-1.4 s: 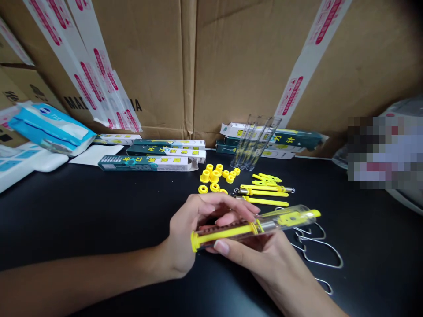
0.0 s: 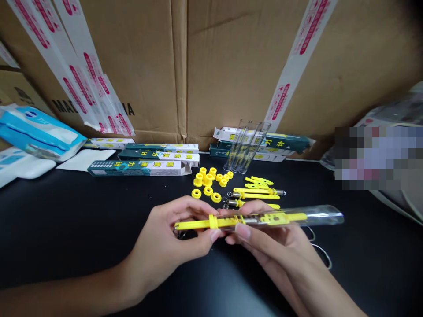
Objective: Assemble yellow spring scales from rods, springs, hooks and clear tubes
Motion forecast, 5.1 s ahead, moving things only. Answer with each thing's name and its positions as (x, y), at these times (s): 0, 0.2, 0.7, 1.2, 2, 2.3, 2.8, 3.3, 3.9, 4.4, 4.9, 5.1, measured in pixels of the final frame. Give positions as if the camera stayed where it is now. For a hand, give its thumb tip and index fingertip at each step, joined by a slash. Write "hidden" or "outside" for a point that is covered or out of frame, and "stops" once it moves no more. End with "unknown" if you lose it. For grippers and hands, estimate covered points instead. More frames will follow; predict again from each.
clear tube spring scale with yellow rod: (264, 220) (264, 220) (247, 239) (226, 229) (209, 218) (192, 218) (191, 216) (196, 224) (196, 224) (195, 226) (196, 229) (195, 230)
left hand: (220, 232)/(217, 218) (222, 237)/(215, 224) (210, 208)/(224, 213) (204, 201)/(218, 223) (216, 231)/(213, 205) (200, 222)/(198, 210) (198, 220)/(199, 210) (199, 229)/(203, 214) (200, 230)/(204, 216) (203, 233)/(206, 220) (202, 237)/(205, 222) (202, 237)/(205, 222)
right hand: (237, 225)/(240, 215) (237, 224)/(239, 213) (211, 264)/(215, 241) (211, 250)/(225, 207) (265, 192)/(237, 192) (234, 220)/(240, 213) (244, 218)/(238, 216) (251, 204)/(243, 201) (247, 209)/(236, 202) (245, 214)/(238, 209) (247, 213)/(235, 209) (246, 211)/(233, 208)

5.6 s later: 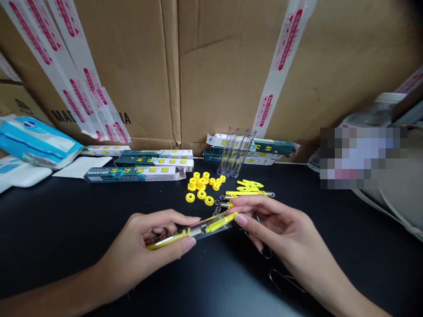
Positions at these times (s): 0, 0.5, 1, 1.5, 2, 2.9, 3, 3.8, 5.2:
yellow flanged end cap: (206, 177) (206, 177) (206, 177) (206, 177) (206, 177) (206, 177) (206, 177) (206, 177) (251, 206)
left hand: (193, 240)/(197, 225) (194, 237)/(198, 224) (165, 219)/(198, 221) (179, 216)/(194, 221) (188, 232)/(192, 221) (193, 234)/(195, 226) (193, 235)/(195, 226) (191, 225)/(195, 220) (190, 237)/(194, 217)
right hand: (233, 215)/(227, 205) (229, 220)/(222, 212) (229, 221)/(224, 210) (227, 226)/(224, 214) (228, 234)/(225, 223) (231, 230)/(227, 218) (230, 230)/(226, 219) (235, 187)/(231, 185) (245, 213)/(242, 198)

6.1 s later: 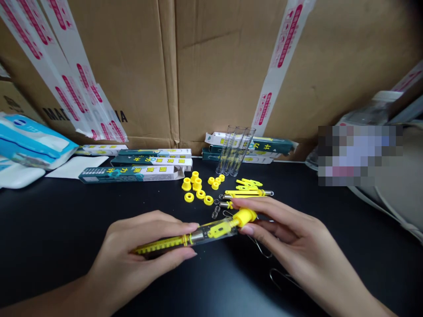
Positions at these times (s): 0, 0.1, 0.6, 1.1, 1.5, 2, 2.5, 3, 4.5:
clear tube spring scale with yellow rod: (186, 240) (186, 238) (187, 240) (185, 241) (184, 241) (185, 244) (185, 251) (184, 249) (184, 238)
yellow flanged end cap: (245, 217) (244, 220) (242, 224) (238, 222) (233, 223) (234, 230) (230, 240) (229, 238) (224, 229)
left hand: (188, 246)/(198, 230) (188, 245)/(198, 230) (186, 245)/(200, 231) (184, 242)/(192, 239) (184, 242)/(187, 245) (184, 247)/(188, 247) (184, 250)/(188, 249) (181, 252)/(188, 252) (187, 243)/(181, 243)
right hand: (241, 224)/(232, 204) (238, 226)/(232, 207) (237, 234)/(239, 215) (238, 225)/(229, 210) (237, 222)/(227, 212) (236, 219)/(225, 223) (231, 242)/(221, 230) (233, 245)/(221, 226) (233, 237)/(225, 221)

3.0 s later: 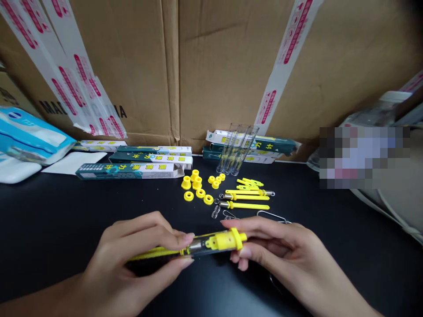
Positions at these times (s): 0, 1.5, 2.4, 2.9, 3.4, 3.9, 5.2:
clear tube spring scale with yellow rod: (183, 250) (183, 238) (181, 229) (182, 231) (182, 231) (184, 230) (184, 225)
yellow flanged end cap: (229, 240) (224, 229) (225, 223) (223, 225) (222, 225) (224, 225) (220, 218)
left hand: (180, 252)/(187, 253) (186, 243)/(180, 244) (160, 212)/(189, 228) (168, 209)/(196, 224) (180, 210)/(195, 223) (174, 200)/(186, 221) (187, 229)/(190, 221)
right hand: (234, 247)/(222, 227) (234, 239)/(225, 222) (231, 231)/(224, 216) (228, 231)/(222, 218) (229, 232)/(222, 218) (227, 231)/(221, 217) (245, 216)/(230, 195)

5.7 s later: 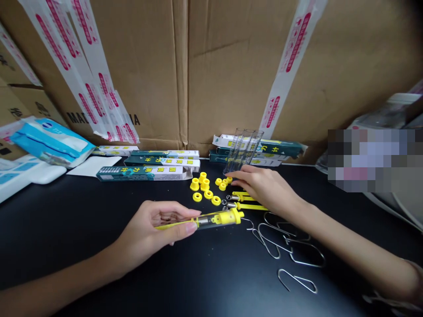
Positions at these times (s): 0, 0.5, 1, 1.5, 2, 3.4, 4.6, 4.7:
clear tube spring scale with yellow rod: (196, 224) (195, 221) (195, 220) (195, 225) (197, 225) (197, 226) (197, 233) (198, 233)
yellow flanged end cap: (231, 217) (229, 214) (229, 212) (231, 219) (231, 220) (233, 222) (237, 233) (237, 233)
small yellow adjusting nut: (229, 179) (246, 202) (245, 209) (245, 217) (246, 219) (248, 221) (254, 232) (254, 232)
left hand: (201, 225)/(202, 220) (201, 221)/(200, 217) (201, 221)/(197, 220) (200, 226)/(197, 225) (201, 227)/(199, 223) (201, 229)/(199, 227) (202, 238)/(202, 233) (202, 238)/(203, 233)
right hand: (236, 179)/(227, 177) (248, 203)/(239, 196) (245, 213)/(239, 205) (246, 215)/(242, 219) (245, 222)/(241, 215) (248, 227)/(241, 214) (247, 250)/(250, 233) (247, 252)/(249, 232)

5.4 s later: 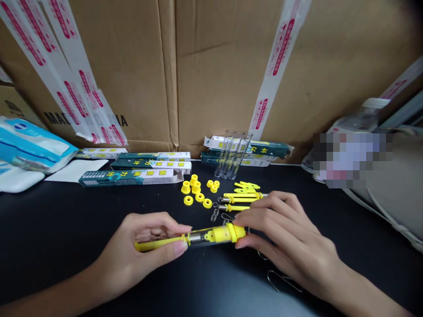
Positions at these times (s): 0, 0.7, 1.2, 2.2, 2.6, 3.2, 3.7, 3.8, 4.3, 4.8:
clear tube spring scale with yellow rod: (186, 239) (185, 237) (185, 240) (184, 238) (186, 236) (186, 239) (184, 231) (184, 231) (169, 246) (168, 248)
yellow flanged end cap: (225, 233) (224, 230) (229, 236) (224, 233) (225, 229) (224, 233) (220, 228) (219, 228) (208, 244) (210, 242)
small yellow adjusting nut: (240, 232) (238, 231) (244, 233) (239, 233) (239, 226) (238, 230) (234, 227) (232, 227) (219, 245) (219, 242)
left hand: (191, 243)/(189, 241) (190, 240)/(190, 236) (184, 244)/(187, 238) (185, 241)/(183, 241) (187, 240)/(189, 236) (189, 249)/(194, 234) (179, 232)/(190, 226) (177, 232)/(194, 221) (228, 266)/(210, 224) (202, 251)/(216, 231)
right hand: (238, 237)/(238, 231) (240, 231)/(234, 228) (244, 238)/(241, 234) (232, 240)/(229, 228) (233, 234)/(230, 222) (231, 235)/(227, 228) (227, 235)/(226, 224) (225, 237)/(224, 225) (211, 255)/(216, 245) (212, 255)/(217, 240)

